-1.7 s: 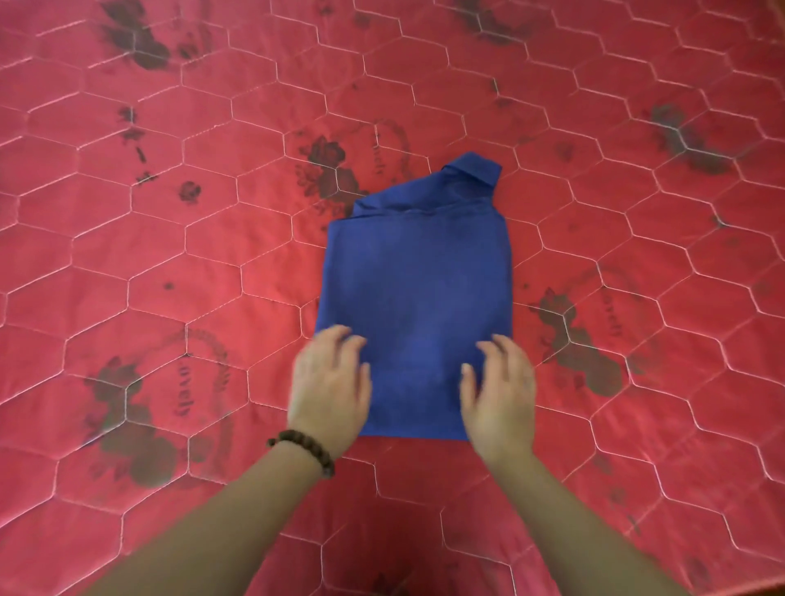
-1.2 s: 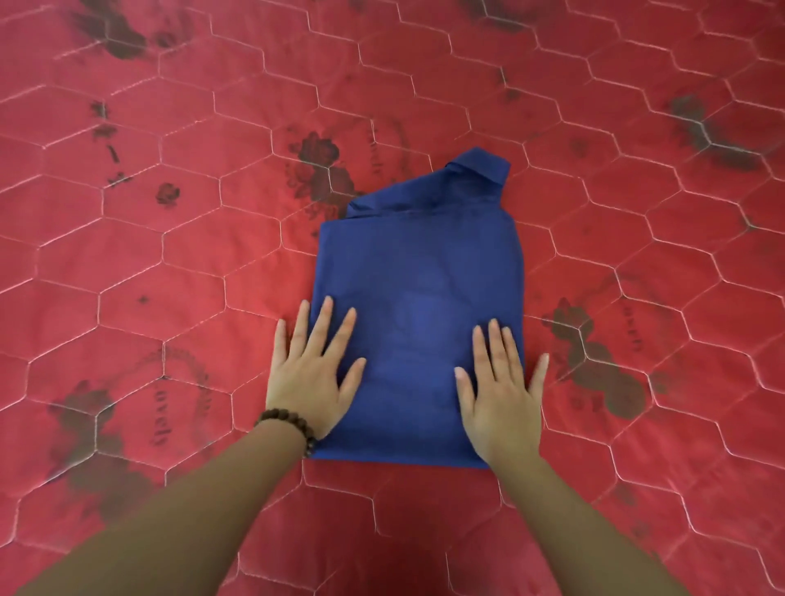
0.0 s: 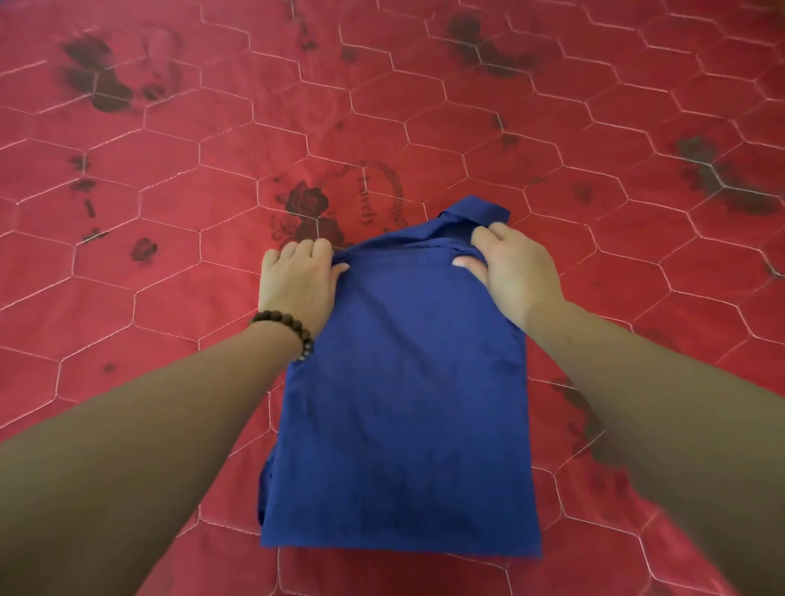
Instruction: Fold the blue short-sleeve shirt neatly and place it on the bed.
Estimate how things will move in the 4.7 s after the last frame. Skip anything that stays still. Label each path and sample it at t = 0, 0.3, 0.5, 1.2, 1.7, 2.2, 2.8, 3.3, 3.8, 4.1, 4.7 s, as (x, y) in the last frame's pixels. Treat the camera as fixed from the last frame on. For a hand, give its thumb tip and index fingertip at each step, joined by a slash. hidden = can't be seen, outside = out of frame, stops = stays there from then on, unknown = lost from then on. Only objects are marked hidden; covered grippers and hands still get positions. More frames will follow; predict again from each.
blue short-sleeve shirt: (407, 387) (408, 388) (408, 388) (408, 388) (408, 388) (418, 382) (420, 318) (401, 329) (399, 332) (399, 332) (389, 351)
left hand: (336, 261)/(317, 263) (401, 332)/(403, 292) (381, 332)/(369, 283) (336, 468)/(338, 410) (280, 416)/(342, 392) (298, 403)/(328, 393) (335, 309)/(347, 319) (302, 332)/(301, 369) (399, 347)/(389, 305) (398, 346)/(373, 300) (369, 351)/(381, 297)
right hand: (459, 254)/(484, 249) (408, 328)/(409, 287) (446, 317)/(458, 275) (463, 460)/(470, 407) (552, 438)/(487, 399) (524, 417)/(485, 411) (514, 310)/(507, 325) (490, 312)/(503, 310) (411, 328)/(407, 289) (418, 314)/(423, 272) (419, 368)/(438, 325)

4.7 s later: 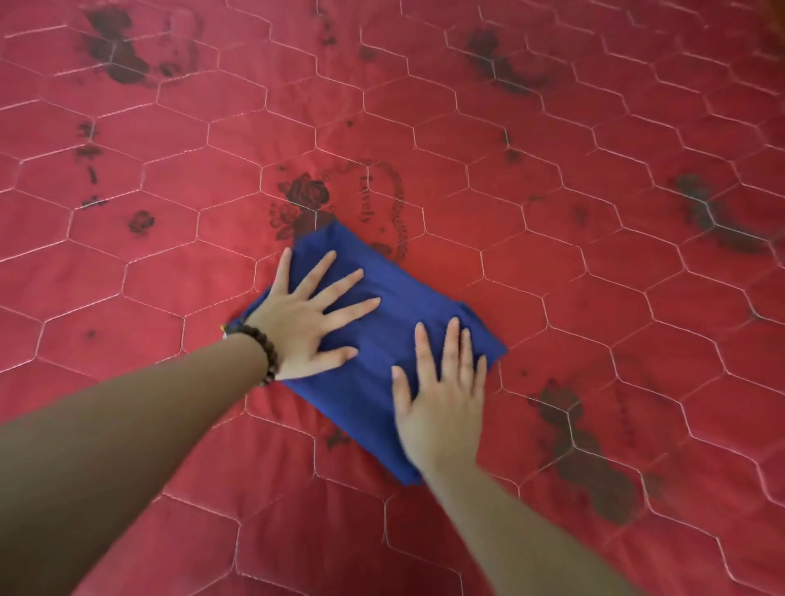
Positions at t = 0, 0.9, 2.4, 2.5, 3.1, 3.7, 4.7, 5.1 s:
blue short-sleeve shirt: (372, 348) (353, 327) (326, 429) (312, 444) (322, 454) (311, 456) (324, 456) (328, 477)
left hand: (352, 346)/(371, 295) (392, 428)/(408, 384) (207, 423)/(194, 429) (200, 471)/(177, 485) (256, 401)/(234, 394) (194, 423)/(183, 402) (246, 474)/(221, 410) (247, 491)/(249, 434)
right hand: (399, 368)/(422, 328) (449, 364)/(418, 336) (302, 318)/(323, 270) (293, 344)/(313, 294) (367, 417)/(387, 374) (371, 423)/(380, 394) (393, 452)/(444, 381) (398, 461)/(401, 392)

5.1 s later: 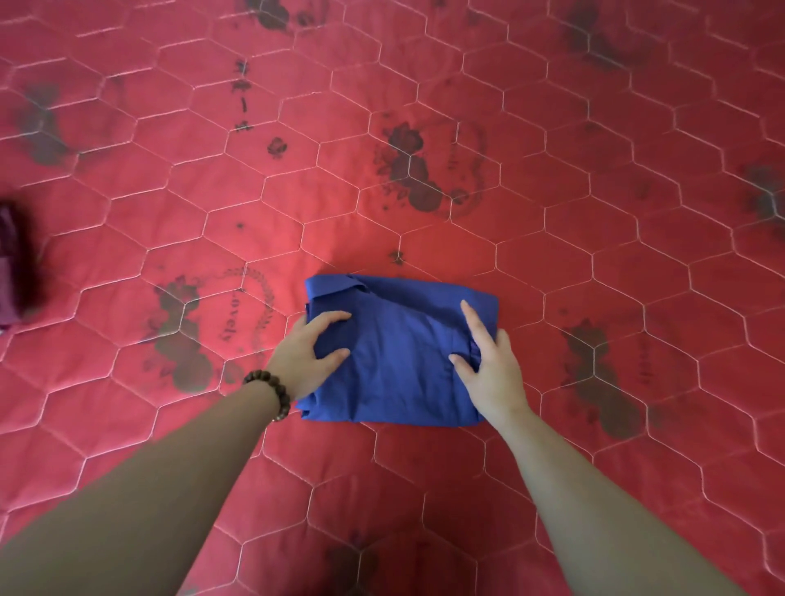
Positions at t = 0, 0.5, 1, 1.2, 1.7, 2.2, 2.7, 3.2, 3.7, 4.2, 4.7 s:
blue short-sleeve shirt: (400, 353) (313, 356) outside outside outside outside outside outside outside outside outside
folded maroon garment with white trim: (11, 264) (11, 264) (11, 264) (11, 264) (11, 264) (11, 264) (11, 264) outside outside outside outside
left hand: (343, 350)/(347, 313) (246, 367)/(241, 303) outside outside outside outside outside outside outside outside outside
right hand: (452, 354)/(465, 301) (380, 345)/(367, 303) outside outside outside outside outside outside outside outside outside

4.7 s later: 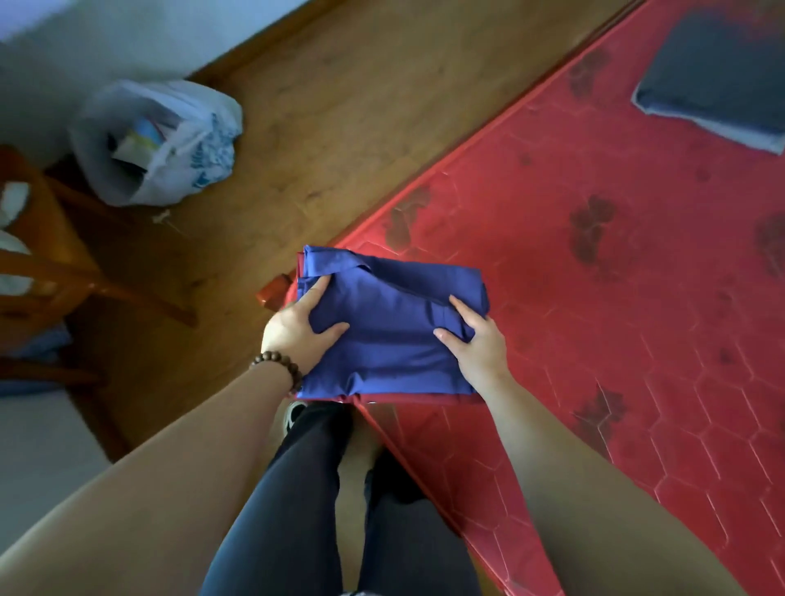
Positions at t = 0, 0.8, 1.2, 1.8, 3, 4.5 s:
blue short-sleeve shirt: (390, 326) (164, 55) outside outside outside outside
folded maroon garment with white trim: (399, 398) (150, 131) (228, 37) outside outside outside
left hand: (343, 322)/(325, 270) (104, 32)/outside outside outside outside outside
right hand: (434, 332)/(449, 300) (216, 53)/(249, 20) outside outside outside outside

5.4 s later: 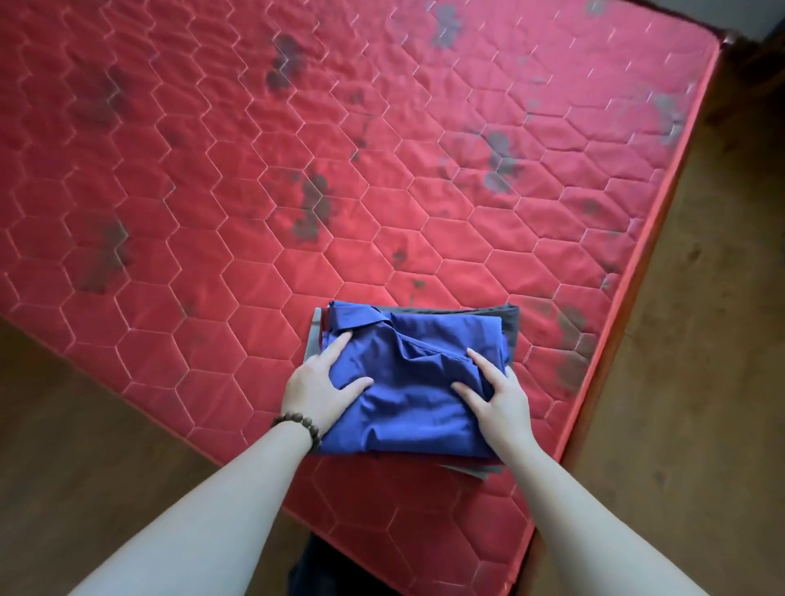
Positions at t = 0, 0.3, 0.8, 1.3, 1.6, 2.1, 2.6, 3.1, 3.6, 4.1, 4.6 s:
blue short-sleeve shirt: (411, 381) (412, 378) (410, 375) (410, 375) (410, 375) (409, 371) (402, 371) (401, 370) (379, 372) (52, 403) outside
folded maroon garment with white trim: (423, 457) (419, 444) (398, 423) (398, 423) (398, 423) (401, 428) (396, 426) (396, 431) (376, 484) outside outside
folded dark and light gray clothes: (505, 322) (505, 322) (505, 322) (505, 322) (505, 322) (505, 322) (498, 323) (498, 324) (502, 291) (258, 139) outside
left hand: (369, 377)/(348, 329) (368, 366)/(355, 334) (393, 377)/(391, 340) (387, 371)/(391, 336) (366, 365)/(344, 336) (374, 362)/(337, 353) (363, 363)/(318, 333) (364, 363)/(317, 362) (326, 373)/(262, 365) outside outside
right hand: (452, 383)/(465, 347) (456, 381)/(466, 354) (398, 382)/(411, 351) (429, 380)/(439, 352) (448, 381)/(484, 346) (443, 380)/(482, 344) (433, 378)/(471, 344) (436, 378)/(471, 345) (432, 379)/(471, 327) (189, 373)/(246, 235) outside

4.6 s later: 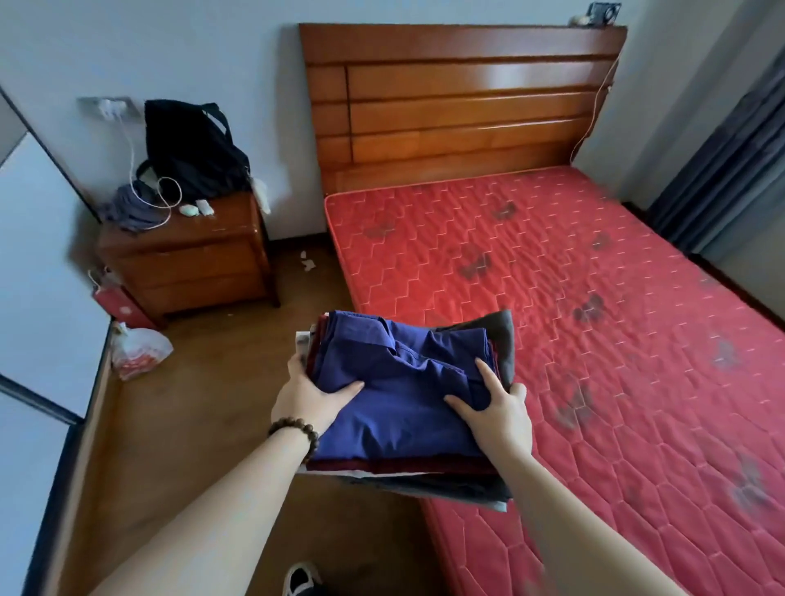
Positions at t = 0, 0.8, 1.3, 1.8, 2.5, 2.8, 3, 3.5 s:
blue short-sleeve shirt: (402, 388) (327, 263) (361, 207) (363, 208) (386, 257) stops
folded maroon garment with white trim: (402, 466) (306, 293) (335, 216) (331, 205) (358, 257) stops
folded dark and light gray clothes: (499, 334) (397, 232) (425, 202) (415, 230) (428, 286) (427, 279) stops
left hand: (361, 379)/(307, 351) (299, 253)/(266, 241) (342, 194)/(324, 185) (355, 193)/(354, 185) (379, 243)/(384, 229) (388, 237)/(397, 233) (384, 255)/(398, 245) (383, 258)/(399, 250)
right hand: (444, 394)/(476, 357) (355, 270)/(387, 254) (378, 216)/(408, 214) (370, 221)/(396, 229) (388, 273)/(411, 284) (390, 253)/(404, 252) (382, 257)/(396, 256) (387, 272)/(403, 272)

